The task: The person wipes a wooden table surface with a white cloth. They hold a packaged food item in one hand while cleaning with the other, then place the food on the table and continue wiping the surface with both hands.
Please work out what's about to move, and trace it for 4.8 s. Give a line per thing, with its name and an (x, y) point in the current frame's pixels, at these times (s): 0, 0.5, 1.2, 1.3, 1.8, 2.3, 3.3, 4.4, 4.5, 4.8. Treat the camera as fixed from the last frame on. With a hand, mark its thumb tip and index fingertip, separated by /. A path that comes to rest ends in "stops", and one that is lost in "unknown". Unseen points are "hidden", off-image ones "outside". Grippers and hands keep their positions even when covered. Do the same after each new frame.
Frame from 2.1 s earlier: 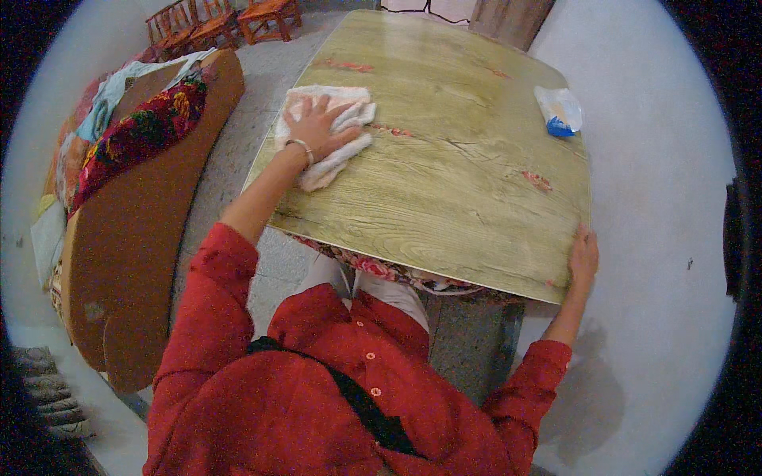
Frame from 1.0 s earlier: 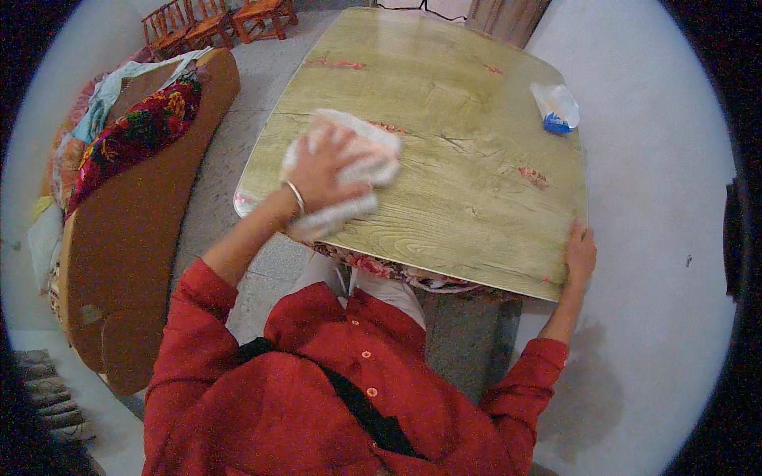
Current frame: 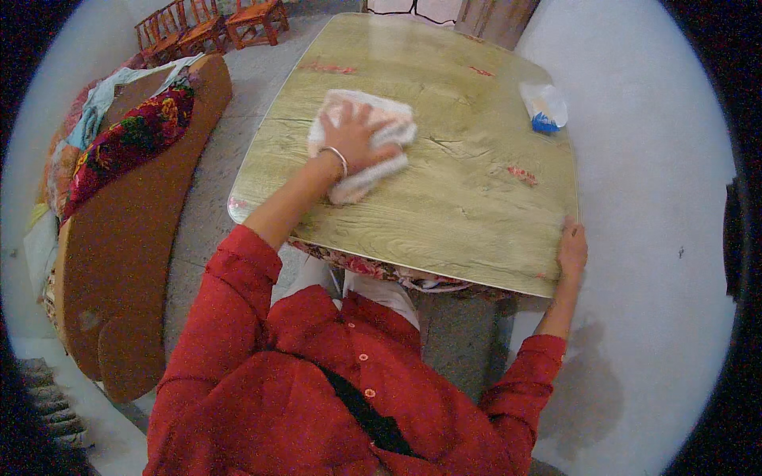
white cleaning cloth: (362, 140) (312, 138) (317, 136) (346, 139) (329, 135) (329, 170) (356, 135) (408, 211) (341, 203) (282, 144)
left hand: (397, 155)/(395, 120) (339, 144)/(333, 112) (349, 142)/(342, 109) (380, 149)/(375, 115) (361, 142)/(357, 111) (349, 188)/(356, 151) (390, 140)/(384, 109) (423, 249)/(448, 215) (357, 235)/(375, 198) (306, 146)/(301, 115)

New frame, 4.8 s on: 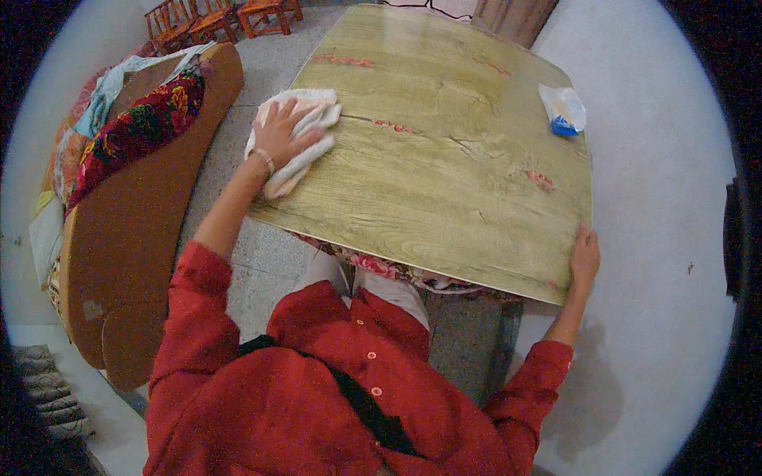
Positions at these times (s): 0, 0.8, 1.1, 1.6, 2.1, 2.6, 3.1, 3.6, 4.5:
white cleaning cloth: (293, 137) (367, 112) (375, 191) (383, 98) (344, 168) (409, 177) (375, 113) (324, 161) (318, 141)
left hand: (318, 139)/(313, 107) (401, 117)/(391, 86) (391, 222)/(410, 183) (417, 104)/(406, 75) (358, 190)/(372, 154) (428, 212)/(448, 176) (409, 118)/(400, 88) (347, 175)/(350, 138) (344, 151)/(342, 120)
right hand: (582, 226)/(589, 229) (579, 219)/(588, 224) (583, 227)/(592, 231) (581, 224)/(590, 230) (582, 231)/(589, 239) (585, 227)/(591, 236) (584, 223)/(591, 229) (583, 228)/(587, 235) (560, 126)/(579, 143)

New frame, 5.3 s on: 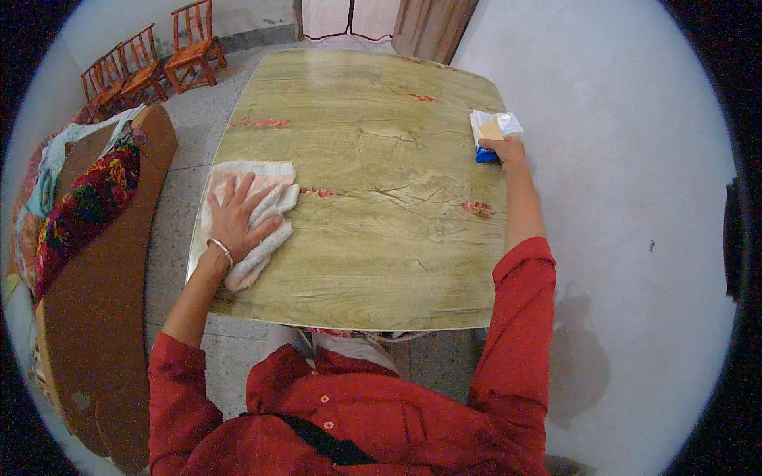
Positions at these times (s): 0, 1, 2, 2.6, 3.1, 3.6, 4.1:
white cleaning cloth: (249, 217) (247, 220) (264, 230) (277, 226) (289, 222) (325, 283) (303, 217)
white and blue snack packet: (493, 133) (474, 313) (468, 458) (476, 391) (489, 136) (479, 131) (479, 131)
left hand: (279, 221)/(271, 188) (279, 221)/(269, 188) (293, 235)/(287, 201) unknown
right hand: (483, 146)/(498, 143) (443, 372)/(473, 337) (478, 436)/(486, 427) (503, 371)/(517, 359) (485, 144)/(500, 139) (512, 209)/(528, 202) (416, 238)/(441, 205)

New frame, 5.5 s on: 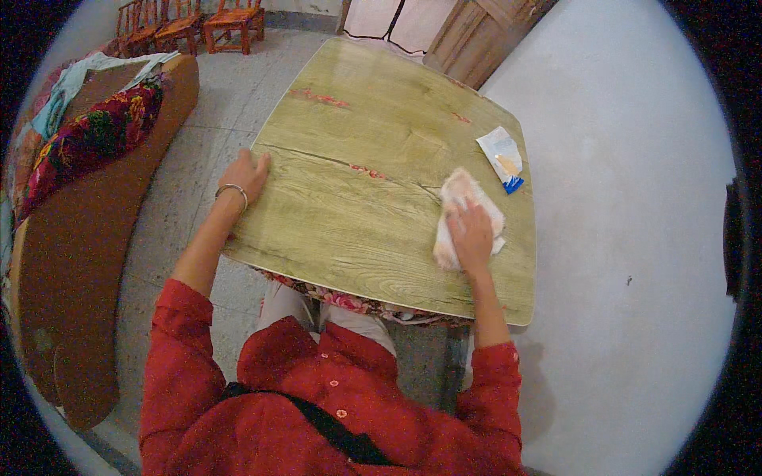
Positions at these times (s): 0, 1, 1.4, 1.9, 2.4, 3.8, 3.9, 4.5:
white cleaning cloth: (468, 221) (430, 222) (496, 207) (465, 245) (449, 233) (493, 268) (508, 267) (466, 263)
left hand: (265, 157)/(246, 160) (260, 154)/(241, 156) (261, 155)/(240, 161) (254, 158)/(234, 162) (257, 154)/(235, 159) (248, 157)/(227, 162) (248, 158)/(228, 163) (254, 158)/(231, 164)
right hand: (445, 219)/(451, 206) (417, 223)/(424, 209) (480, 197)/(487, 189) (450, 246)/(455, 228) (434, 236)/(441, 220) (475, 270)/(483, 254) (488, 266)/(496, 251) (448, 266)/(451, 248)

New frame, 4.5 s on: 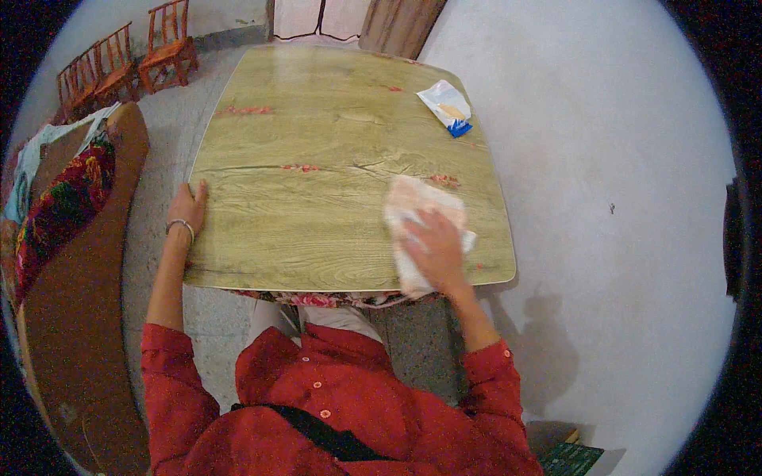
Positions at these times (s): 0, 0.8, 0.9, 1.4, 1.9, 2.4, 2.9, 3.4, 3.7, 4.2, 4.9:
white cleaning cloth: (427, 233) (497, 242) (495, 228) (494, 242) (470, 248) (433, 239) (439, 221) (457, 235) (499, 246) (475, 249) (428, 225)
right hand: (409, 241)/(408, 222) (478, 240)/(487, 226) (479, 223)/(487, 211) (473, 241)/(483, 228) (448, 252)/(456, 234) (418, 243)/(423, 225) (430, 225)/(432, 211) (439, 232)/(446, 221) (481, 238)/(488, 229) (459, 245)/(466, 233) (414, 229)/(413, 213)

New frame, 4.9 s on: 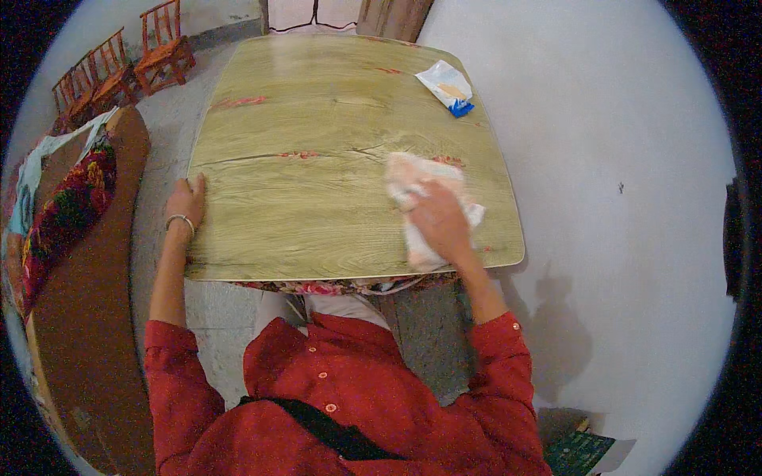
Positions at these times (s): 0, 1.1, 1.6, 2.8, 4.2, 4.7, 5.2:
white cleaning cloth: (431, 207) (433, 163) (482, 199) (501, 217) (427, 136) (335, 223) (429, 192)
right hand: (417, 211)/(415, 195) (410, 164)/(415, 156) (460, 194)/(464, 183) (488, 207)/(492, 201) (402, 131)/(407, 120) (320, 240)/(310, 220) (405, 199)/(408, 181)

